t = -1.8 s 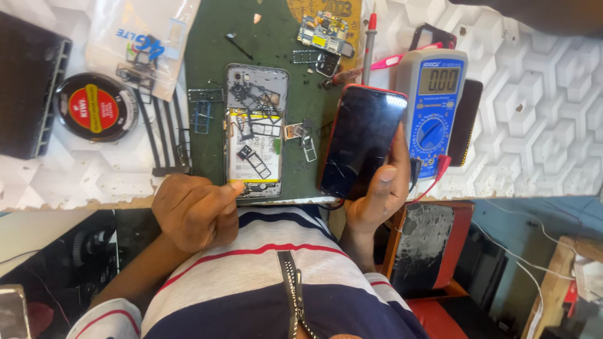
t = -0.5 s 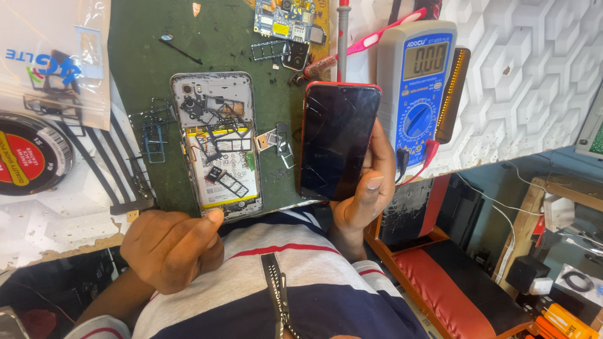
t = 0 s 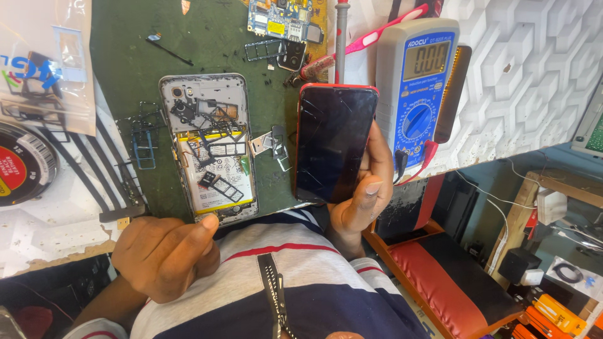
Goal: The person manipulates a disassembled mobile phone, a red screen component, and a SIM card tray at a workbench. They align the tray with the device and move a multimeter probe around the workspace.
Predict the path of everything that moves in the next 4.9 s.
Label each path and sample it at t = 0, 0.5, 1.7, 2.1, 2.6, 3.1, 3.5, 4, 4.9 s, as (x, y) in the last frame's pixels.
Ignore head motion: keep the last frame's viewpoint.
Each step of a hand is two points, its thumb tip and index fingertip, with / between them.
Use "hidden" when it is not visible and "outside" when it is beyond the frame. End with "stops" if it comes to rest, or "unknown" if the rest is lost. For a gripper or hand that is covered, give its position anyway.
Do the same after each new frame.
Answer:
red phone with black screen: (335, 142) (358, 159) (342, 150) (308, 158) stops
small silver metal tray: (263, 143) (263, 143) (263, 143) (263, 143) (263, 143) (263, 143) (258, 149) (250, 178) (258, 118)
left hand: (206, 223)/(205, 219) (203, 221)/(204, 219) (210, 225)/(212, 221) (194, 228)/(193, 221) (254, 217)/(239, 198) (241, 176)/(232, 164) (247, 180)/(249, 164) (226, 204)/(217, 194) (77, 95)/(93, 93)
right hand: (376, 184)/(371, 124) (392, 184)/(372, 124) (375, 166)/(378, 119) (370, 162)/(367, 127) (326, 194)/(373, 149) (329, 191)/(356, 164) (309, 198)/(330, 170) (313, 189)/(324, 167) (263, 122)/(266, 111)

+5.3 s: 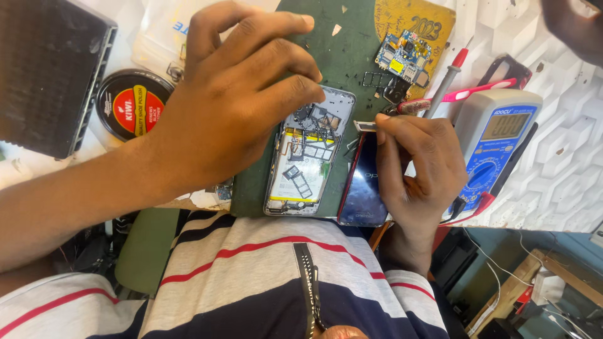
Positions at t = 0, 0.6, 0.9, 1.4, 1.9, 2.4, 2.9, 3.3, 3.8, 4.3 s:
black SIM tray: (352, 145) (340, 139) (332, 136) (339, 162) (339, 167) (324, 113) (302, 31) stops
black SIM tray: (313, 116) (313, 116) (313, 116) (313, 116) (313, 116) (313, 116) (313, 116) (309, 92) (303, 54) (293, 44)
left hand: (280, 95)/(302, 99) (301, 113)/(302, 111) (304, 110)/(306, 109) (332, 152)/(343, 131) (328, 162)/(344, 142) (314, 121)/(326, 116) (257, 65)/(262, 41) (286, 111)/(291, 107) (275, 63)/(278, 48) (258, 64)/(273, 43)
right hand: (384, 124)/(388, 119) (362, 133)/(370, 112) (341, 146)/(346, 129) (357, 157)/(369, 150) (357, 161)/(370, 151) (352, 159)/(366, 147) (363, 154)/(372, 145) (368, 150)/(376, 143) stops

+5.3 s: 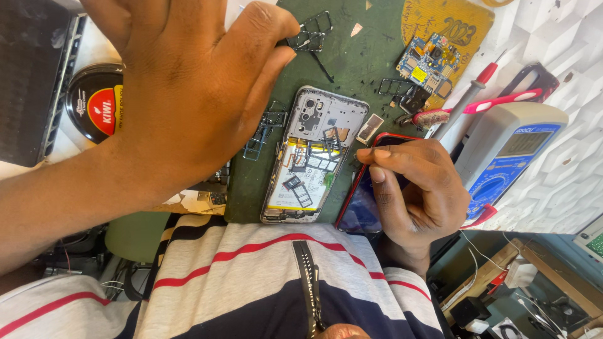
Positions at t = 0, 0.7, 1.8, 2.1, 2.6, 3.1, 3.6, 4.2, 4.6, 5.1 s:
black SIM tray: (321, 163) (321, 163) (321, 163) (321, 163) (321, 163) (321, 163) (337, 158) (325, 106) (314, 63) (307, 52)
left hand: (261, 65)/(261, 42) (293, 116)/(298, 106) (308, 179)/(316, 141) (310, 180)/(316, 151) (308, 183)/(320, 142) (309, 176)/(311, 143) (317, 148)/(309, 142) (293, 83)/(288, 83) (285, 65)/(287, 59) (282, 70)/(290, 39)
right hand: (378, 162)/(389, 156) (324, 163)/(341, 123) (345, 149)/(359, 139) (345, 154)/(358, 142) (329, 164)/(343, 155) (372, 147)/(382, 145) (371, 146)/(384, 143) (382, 156)/(391, 156) (383, 159)/(392, 160) (381, 160)/(388, 162)

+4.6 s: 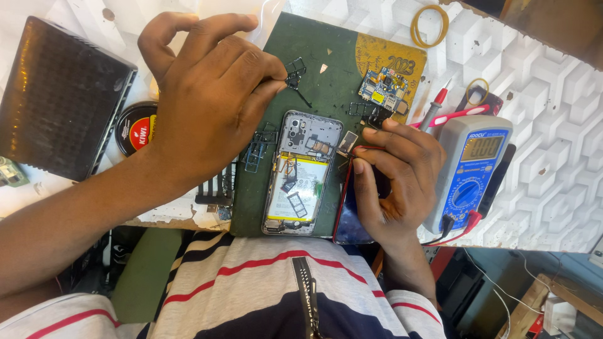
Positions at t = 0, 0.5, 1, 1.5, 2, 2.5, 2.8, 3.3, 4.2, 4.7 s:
black SIM tray: (290, 81) (286, 76) (292, 67) (282, 68) (281, 56) stops
left hand: (270, 85)/(271, 80) (269, 92)/(272, 67) (276, 79)/(271, 67) (287, 75)/(273, 66) (269, 77)/(262, 64) (307, 172)/(329, 158) (309, 175)/(319, 168) (299, 150)/(312, 132) (243, 82)/(243, 60) (246, 88)/(241, 56)
right hand: (357, 157)/(363, 154) (356, 157)/(361, 156) (354, 165)/(358, 164) (350, 166)/(353, 164) (354, 160)/(359, 161) (347, 177)/(353, 173) (367, 181)/(366, 165) (420, 180)/(425, 166) (379, 146)/(380, 124) (365, 145)/(368, 123)

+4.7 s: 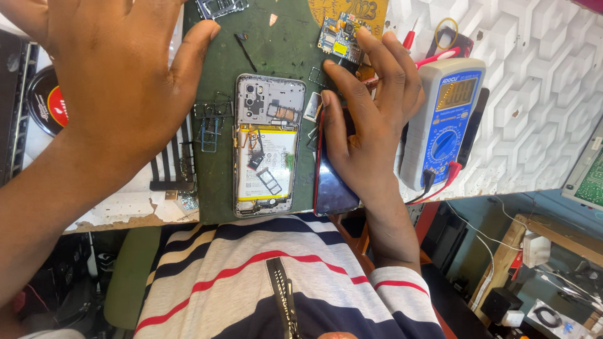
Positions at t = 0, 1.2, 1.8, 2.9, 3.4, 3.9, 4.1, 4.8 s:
black SIM tray: (320, 76) (330, 115) (313, 132) (309, 181) (303, 99) (297, 18) stops
left hand: (185, 51)/(168, 12) (177, 48)/(163, 11) (182, 48)/(171, 10) (185, 40)/(165, 21) (193, 33)/(174, 39) (208, 126)/(178, 100) (203, 144)/(173, 108) (187, 95)/(157, 76)
right hand: (330, 99)/(330, 74) (327, 120)/(335, 114) (309, 136)/(314, 138) (325, 165)/(331, 170) (326, 17)/(322, 17) (325, 127)/(311, 105) (335, 170)/(341, 156) (351, 125)/(357, 119)

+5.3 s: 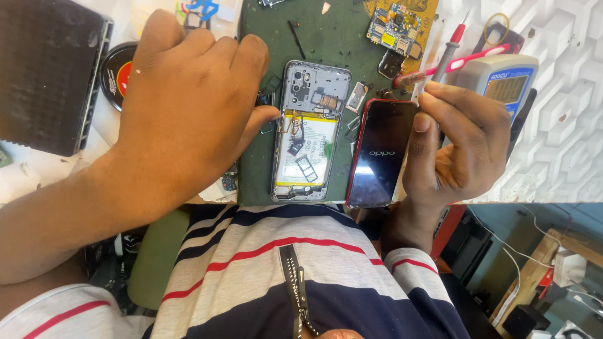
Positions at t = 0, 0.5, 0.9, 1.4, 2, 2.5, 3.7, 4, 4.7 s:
bunch of blue and black SIM trays: (265, 102) (263, 98) (296, 96) (345, 75) (340, 93) (352, 106) (346, 95) (347, 99) (338, 109)
left hand: (272, 115)/(245, 74) (267, 109)/(253, 80) (300, 119)/(289, 96) (340, 106)/(326, 85) (333, 106)/(335, 86) (336, 113)/(331, 93) (332, 95)/(316, 79) stops
right hand: (422, 108)/(430, 100) (427, 113)/(435, 105) (409, 124)/(423, 108) (362, 107)/(371, 78) (359, 112)/(365, 78) (370, 107)/(386, 94) (362, 108)/(384, 102) (360, 111)/(384, 105) (336, 119)/(362, 114)

